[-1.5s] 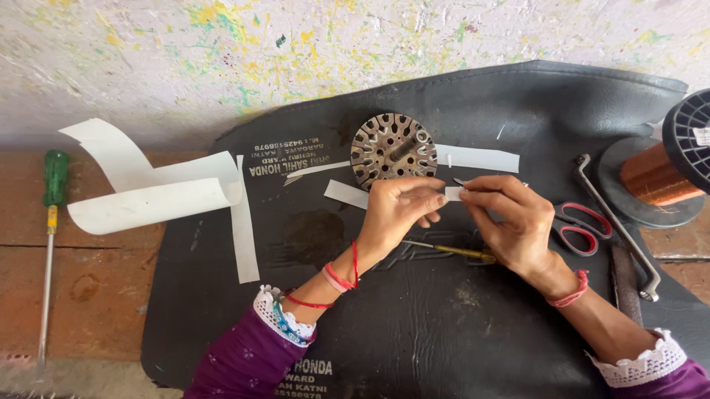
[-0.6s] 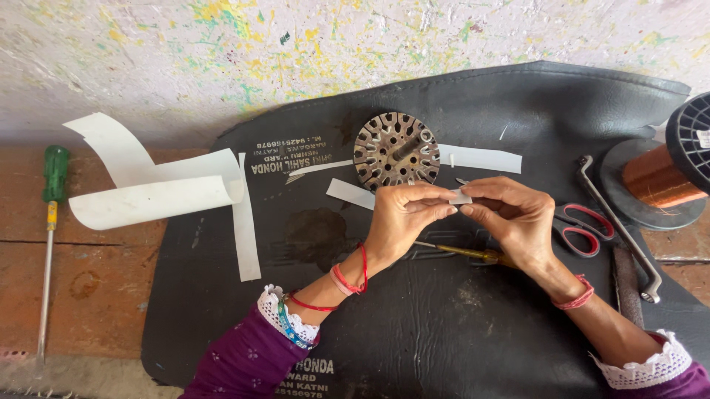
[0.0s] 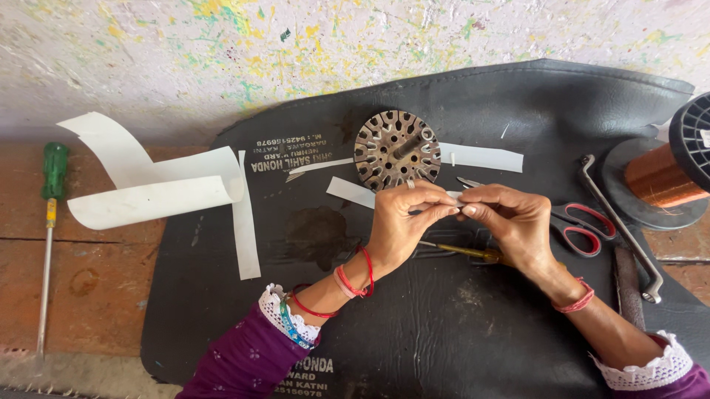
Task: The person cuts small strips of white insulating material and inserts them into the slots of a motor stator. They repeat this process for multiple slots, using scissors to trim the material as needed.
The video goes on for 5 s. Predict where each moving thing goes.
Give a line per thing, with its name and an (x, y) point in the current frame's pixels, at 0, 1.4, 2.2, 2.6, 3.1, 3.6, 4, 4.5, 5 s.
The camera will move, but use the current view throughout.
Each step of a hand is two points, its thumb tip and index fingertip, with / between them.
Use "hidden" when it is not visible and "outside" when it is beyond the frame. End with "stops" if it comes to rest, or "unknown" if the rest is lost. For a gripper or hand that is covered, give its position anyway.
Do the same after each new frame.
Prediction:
round metal motor stator with shaft: (397, 150) (397, 150) (397, 150) (397, 150) (397, 150) (397, 150) (397, 150) (396, 153) (417, 167)
small folded white insulation piece: (456, 198) (459, 198) (455, 205) (453, 206) (450, 207) (460, 197) (465, 195) (454, 155) (440, 135)
left hand: (450, 207)/(453, 200) (450, 204)/(452, 200) (449, 211)/(452, 207) (447, 214)/(446, 211) (449, 214)/(440, 205) (450, 216)/(434, 203) (368, 93)/(360, 114) (383, 107)/(388, 114) (430, 121)/(430, 124)
right hand: (467, 209)/(462, 196) (462, 211)/(463, 189) (460, 214)/(458, 205) (458, 217)/(451, 196) (461, 215)/(458, 203) (470, 203)/(467, 191) (472, 202)/(470, 189) (461, 159)/(459, 152) (447, 141)/(448, 135)

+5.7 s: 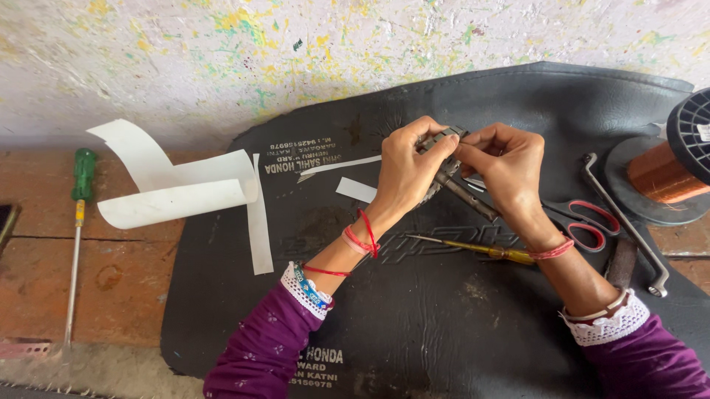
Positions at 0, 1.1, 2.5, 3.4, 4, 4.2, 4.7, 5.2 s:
round metal motor stator with shaft: (440, 164) (419, 173) (420, 168) (390, 156) stops
wide white insulation strip: (475, 152) (475, 152) (475, 152) (475, 152) (475, 152) (468, 155) (474, 156) (493, 108)
short narrow white insulation strip: (357, 191) (357, 191) (357, 191) (357, 191) (365, 195) (355, 196) (325, 181) (324, 183)
left hand: (455, 136)/(447, 142) (431, 146)/(433, 145) (422, 139)/(427, 139) (364, 121)/(361, 124) (343, 198)/(334, 182) (341, 208)/(336, 187) (311, 182)/(303, 175) (380, 172)/(368, 172)
right hand: (459, 146)/(464, 147) (443, 158)/(444, 151) (442, 156)/(453, 144) (469, 143)/(465, 134) (497, 153)/(495, 145) (511, 168)/(513, 162) (504, 165)/(514, 148) (523, 143)/(524, 139)

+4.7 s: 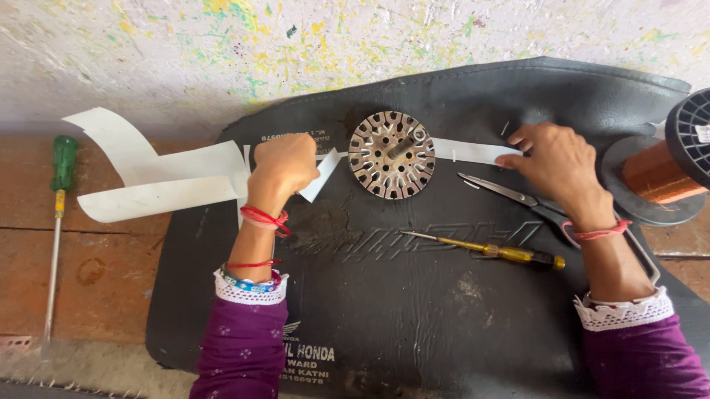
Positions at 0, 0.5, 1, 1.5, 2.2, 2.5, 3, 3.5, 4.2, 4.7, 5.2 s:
scissors with red and black handles: (536, 204) (536, 204) (536, 204) (536, 204) (536, 204) (536, 204) (536, 204) (536, 199) (538, 205) (527, 195) (488, 200)
wide white insulation strip: (477, 153) (501, 103) (441, 167) (447, 155) (510, 82) (388, 191) (458, 183) (461, 177) (458, 175) (451, 156) (452, 150)
left hand: (306, 175)/(298, 168) (378, 167)/(365, 166) (462, 181)/(462, 176) (456, 166)/(446, 181) (486, 207)/(503, 191) (471, 201)/(479, 163) (451, 191)/(451, 196) (449, 184)/(452, 188) (448, 177)/(448, 183) (446, 161)/(444, 162) (443, 157)/(440, 153)
right hand: (504, 161)/(515, 143) (524, 139)/(526, 134) (480, 210)/(468, 204) (483, 190)/(480, 183) (534, 131)/(528, 124) (484, 184)/(488, 183) (529, 184)/(533, 183) (562, 228)/(572, 206) (566, 235)/(572, 225) (525, 234)/(518, 234) (495, 248)/(488, 244)

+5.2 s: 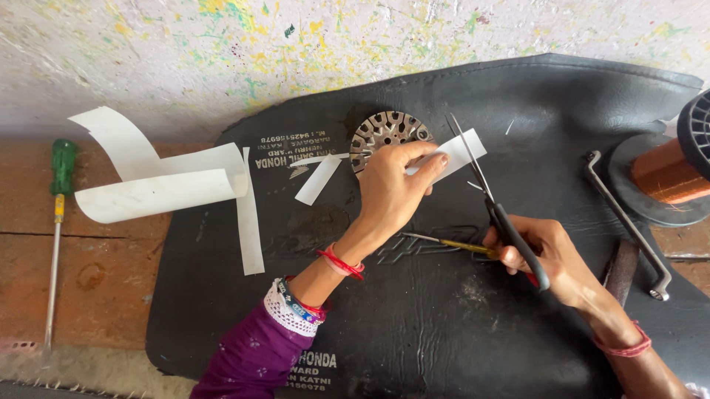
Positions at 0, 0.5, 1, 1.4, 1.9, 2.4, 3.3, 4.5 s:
scissors with red and black handles: (493, 204) (481, 195) (479, 184) (476, 195) (475, 200) (473, 201) (537, 182) (584, 199)
wide white insulation strip: (455, 153) (467, 143) (471, 144) (473, 146) (467, 149) (462, 154) (413, 242) (358, 237)
small white insulation square: hidden hidden hidden hidden hidden (484, 144) (489, 169) (482, 180)
left hand: (445, 159)/(442, 155) (455, 142)/(455, 150) (460, 141)/(461, 149) (465, 145)/(461, 145) (465, 146)/(461, 147) (465, 146)/(463, 150) (419, 207)/(423, 211) (465, 198)/(461, 191)
right hand: (499, 252)/(492, 247) (498, 238)/(465, 237) (494, 244)/(468, 243) (485, 248)/(476, 253) (477, 249)/(475, 255) (475, 248)/(474, 254) (558, 216)/(581, 205) (483, 185)/(486, 169)

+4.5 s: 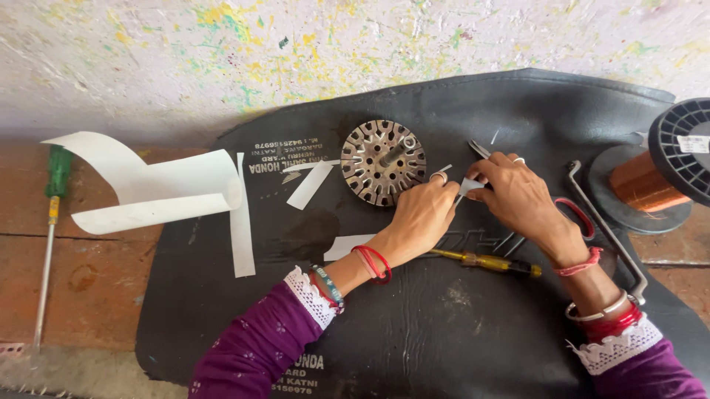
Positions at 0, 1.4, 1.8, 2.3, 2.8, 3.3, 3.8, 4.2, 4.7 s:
small white insulation square: (470, 187) (452, 183) (457, 190) (452, 190) stops
left hand: (454, 205)/(450, 198) (444, 191)/(440, 194) (449, 194)/(448, 195) (446, 196)/(445, 198) (441, 199)/(442, 200) (441, 202)/(442, 202) (440, 211)/(439, 207) (441, 218)/(440, 212) (440, 217)/(436, 215)
right hand: (471, 192)/(475, 176) (493, 203)/(472, 203) (469, 200)/(468, 194) (462, 198)/(467, 194) (461, 195)/(460, 196) (462, 191)/(467, 193) (459, 195)/(462, 190) stops

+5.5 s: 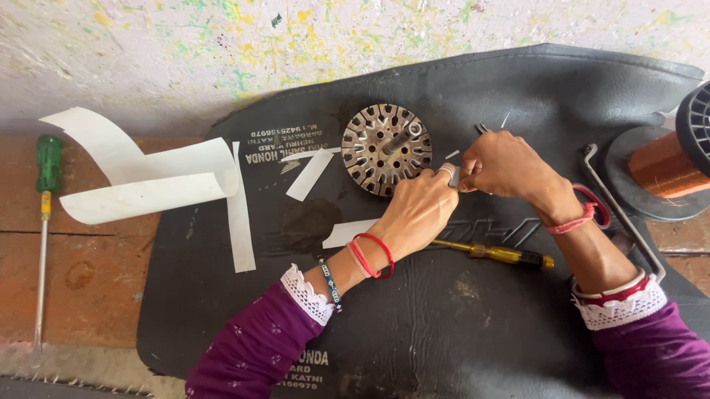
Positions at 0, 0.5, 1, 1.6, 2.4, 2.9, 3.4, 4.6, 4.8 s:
small white insulation square: (455, 176) (459, 175) (462, 182) (461, 184) (462, 183) (460, 187) (461, 182) (462, 189) (464, 189)
left hand: (447, 199)/(436, 204) (440, 205)/(444, 196) (443, 179)/(442, 175) (445, 180)/(444, 179) (441, 183)/(443, 179) (447, 184)/(444, 182) (442, 182)/(446, 171) (445, 182)/(447, 180) (448, 184)/(450, 181)
right hand: (466, 187)/(467, 179) (470, 169)/(463, 155) (467, 175)/(462, 164) (465, 176)/(459, 172) (467, 185)/(461, 168) (468, 183)/(461, 176) (467, 184)/(461, 167) (470, 181)/(466, 173) (473, 182)/(463, 178)

